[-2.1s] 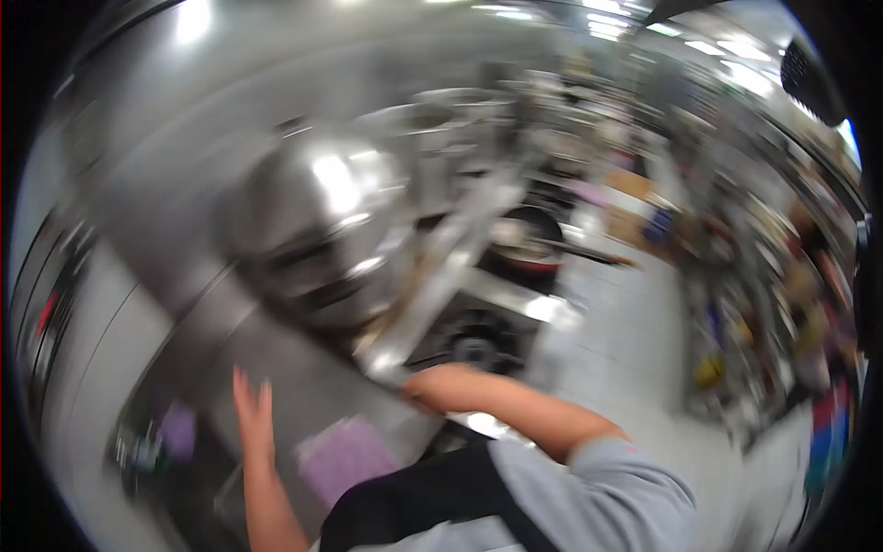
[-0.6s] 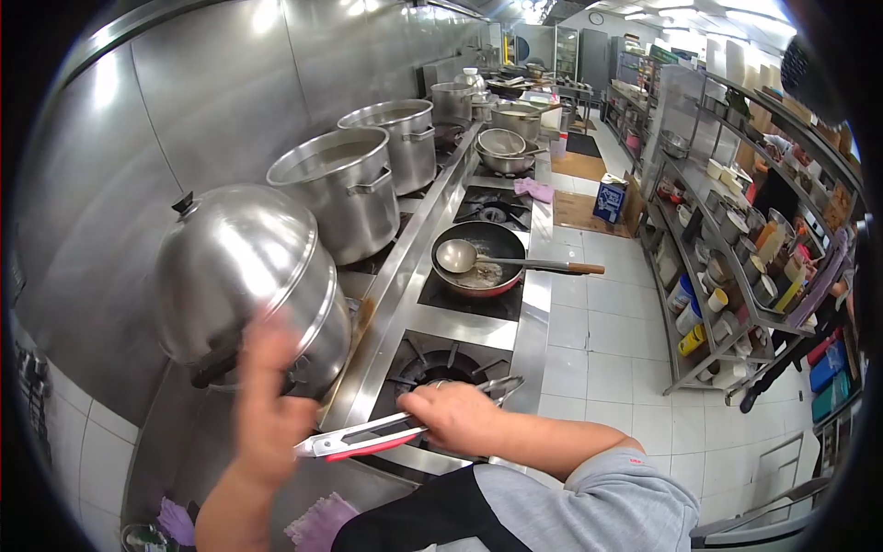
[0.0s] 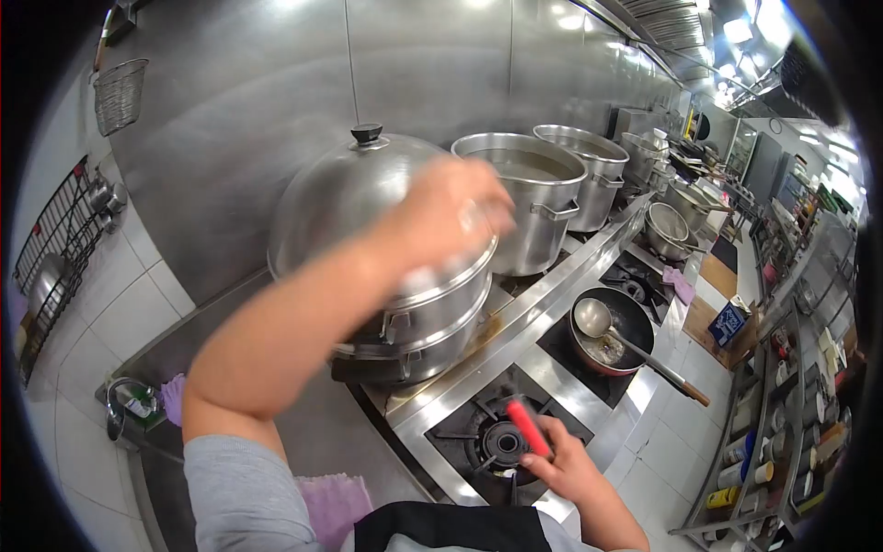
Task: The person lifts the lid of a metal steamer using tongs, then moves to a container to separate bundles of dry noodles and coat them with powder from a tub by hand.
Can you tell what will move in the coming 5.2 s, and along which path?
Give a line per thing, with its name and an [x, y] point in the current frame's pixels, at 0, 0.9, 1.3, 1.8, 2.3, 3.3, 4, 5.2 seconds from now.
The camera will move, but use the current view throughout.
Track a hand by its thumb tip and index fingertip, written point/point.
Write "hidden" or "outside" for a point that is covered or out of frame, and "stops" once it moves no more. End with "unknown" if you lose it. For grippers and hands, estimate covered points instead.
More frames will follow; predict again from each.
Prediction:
metal tongs with red grip: [524, 431] [586, 193] [455, 156] [412, 156] [394, 146] [465, 152] [644, 430] [379, 511]
domed steel steamer lid: [362, 200] [326, 158] [286, 169] [281, 177] [283, 175] [265, 173] [376, 217] [424, 212]
left hand: [503, 218]/[503, 201] [228, 93]/[223, 110] [193, 110]/[198, 123] [184, 112]/[191, 126] [183, 119]/[192, 122] [183, 114]/[193, 113] [368, 119]/[358, 126] outside/[317, 501]
right hand: [520, 458]/[534, 418] [677, 153]/[641, 138] [431, 134]/[433, 138] [388, 130]/[396, 143] [370, 121]/[376, 135] [450, 112]/[451, 117] [627, 418]/[629, 422] [379, 521]/[369, 510]

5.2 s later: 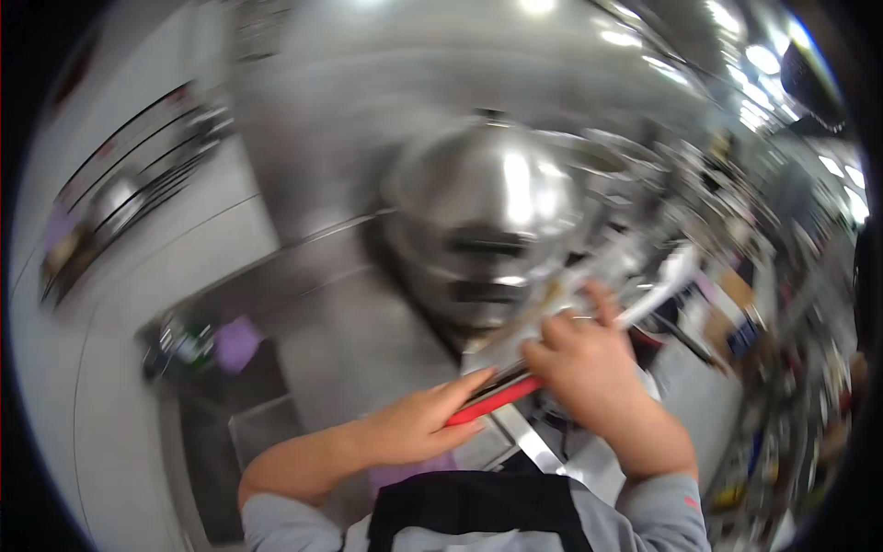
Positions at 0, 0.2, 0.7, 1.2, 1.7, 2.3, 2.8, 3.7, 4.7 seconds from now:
metal tongs with red grip: [552, 352] [350, 248] hidden hidden hidden hidden hidden hidden hidden
left hand: [481, 424]/[488, 365] [327, 362]/[308, 295] [133, 161]/[143, 158] [128, 179]/[140, 170] [729, 381]/[727, 379] [818, 354]/[817, 348] [780, 364]/[777, 362] [753, 317]/[748, 319] [762, 265]/[762, 265]
right hand: [547, 365]/[542, 354] [491, 389]/[492, 402] [533, 433]/[541, 425] [680, 476]/[687, 473] [739, 491]/[740, 490] [707, 525]/[703, 528] [740, 466]/[736, 471] [763, 377]/[762, 382] [771, 325]/[769, 328]

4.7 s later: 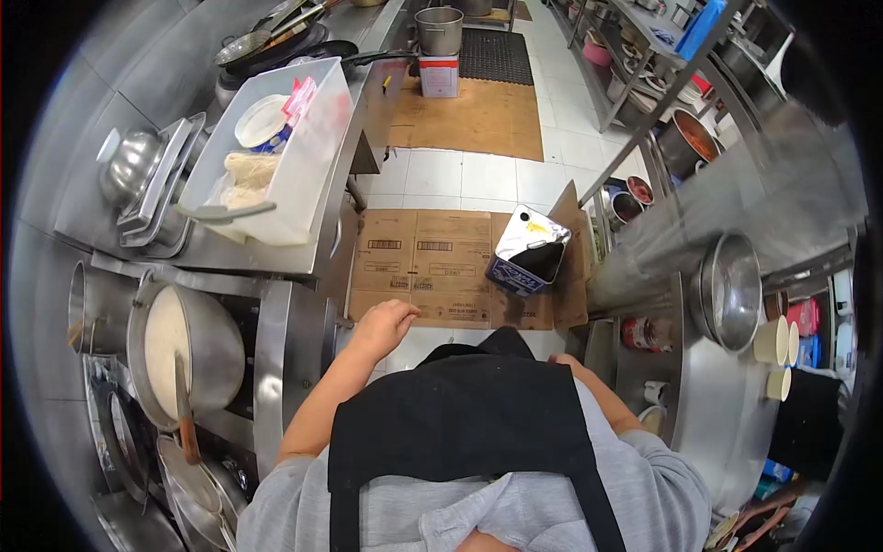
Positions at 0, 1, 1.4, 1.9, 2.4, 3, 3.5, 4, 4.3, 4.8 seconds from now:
clear plastic noodle bag: [237, 197] [237, 197] [230, 216] [228, 212] [209, 204] [214, 208] [210, 204] stops
left hand: [413, 316]/[414, 309] [220, 162]/[215, 156] [201, 194]/[184, 195] [244, 160]/[238, 173] [230, 190]/[228, 191] [229, 201]/[221, 202] [229, 195]/[219, 202] [238, 139]/[226, 152] [258, 121]/[229, 136] [258, 121]/[232, 131]
right hand: [549, 366]/[547, 368] [297, 61]/[291, 65] [217, 132]/[213, 140] [234, 200]/[221, 212] [255, 167]/[227, 195] [283, 150]/[284, 160] [244, 181]/[228, 209] [257, 120]/[246, 131] [266, 138]/[250, 145] [271, 138]/[249, 146]

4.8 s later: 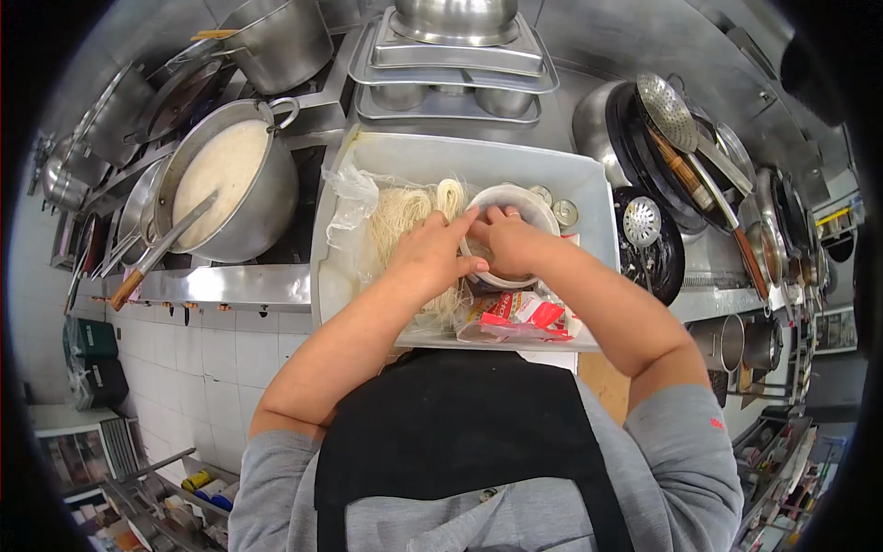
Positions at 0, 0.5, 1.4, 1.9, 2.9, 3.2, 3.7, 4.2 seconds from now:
right hand: [484, 262]/[475, 221] [483, 264]/[472, 243] [491, 235]/[501, 230] [488, 226]/[481, 199] [501, 228]/[508, 226] [495, 225]/[503, 217] [487, 250]/[478, 242] [499, 223]/[505, 222]

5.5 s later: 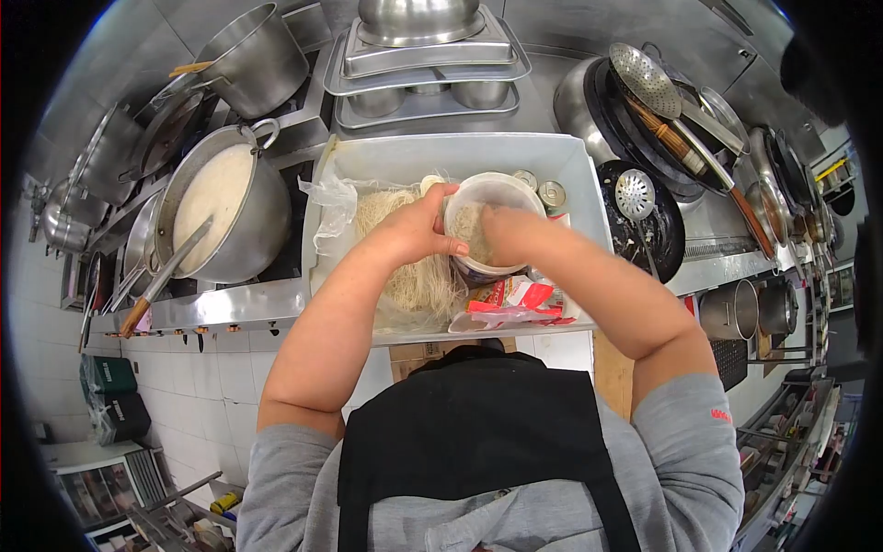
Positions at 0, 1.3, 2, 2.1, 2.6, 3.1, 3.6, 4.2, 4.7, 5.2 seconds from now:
clear plastic noodle bag: [333, 210] [333, 210] [333, 210] [333, 210] [333, 210] [333, 210] [333, 210] [333, 210] [319, 189] [296, 180]
left hand: [464, 250]/[451, 189] [462, 248]/[454, 188] [458, 247]/[452, 187] [459, 247]/[454, 186] [460, 248]/[457, 183] [459, 247]/[458, 182] [458, 252]/[462, 185] [441, 229]/[452, 174] [378, 193]/[374, 173] [345, 177]/[338, 145]
right hand: [496, 253]/[487, 215] [485, 198]/[482, 194] [473, 247]/[461, 232] [485, 252]/[471, 238] [472, 249]/[459, 234] [472, 247]/[463, 227] [494, 245]/[475, 230] [479, 242]/[467, 240] [474, 226]/[483, 218] [384, 213]/[384, 192]

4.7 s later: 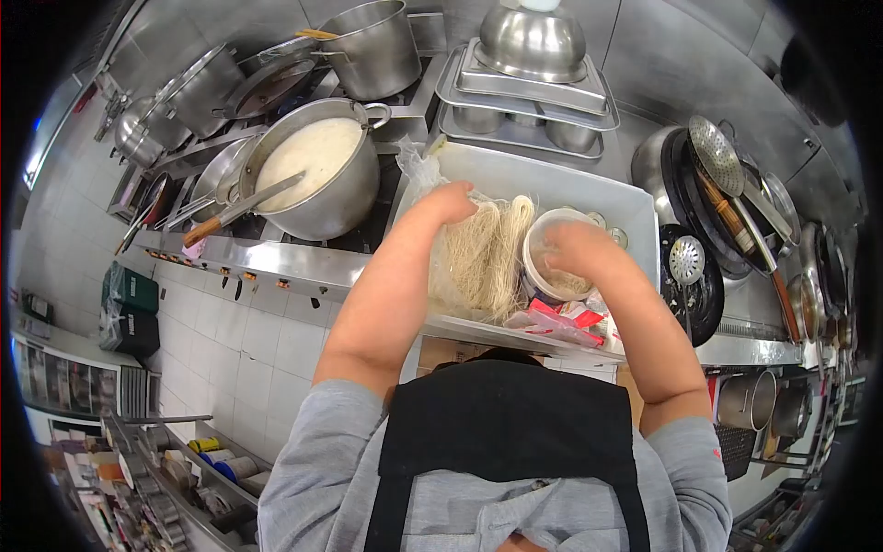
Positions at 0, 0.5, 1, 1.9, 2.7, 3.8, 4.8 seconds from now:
clear plastic noodle bag: [421, 177] [397, 161] [391, 162] [424, 179] stops
bundle of dry noodles: [510, 246] [510, 246] [510, 246] [483, 205] [479, 195] [462, 228] [487, 207]
left hand: [470, 196]/[469, 179] [447, 173]/[446, 145] [450, 166]/[448, 146] [499, 232]/[467, 185] [496, 205]/[464, 172] [478, 228]/[479, 212] [478, 213]/[470, 195]
right hand: [549, 245]/[557, 242] [470, 216]/[473, 199] [454, 225]/[464, 189] [491, 203]/[480, 183] [496, 190]/[484, 180] [486, 237]/[454, 176] [494, 208]/[501, 203]

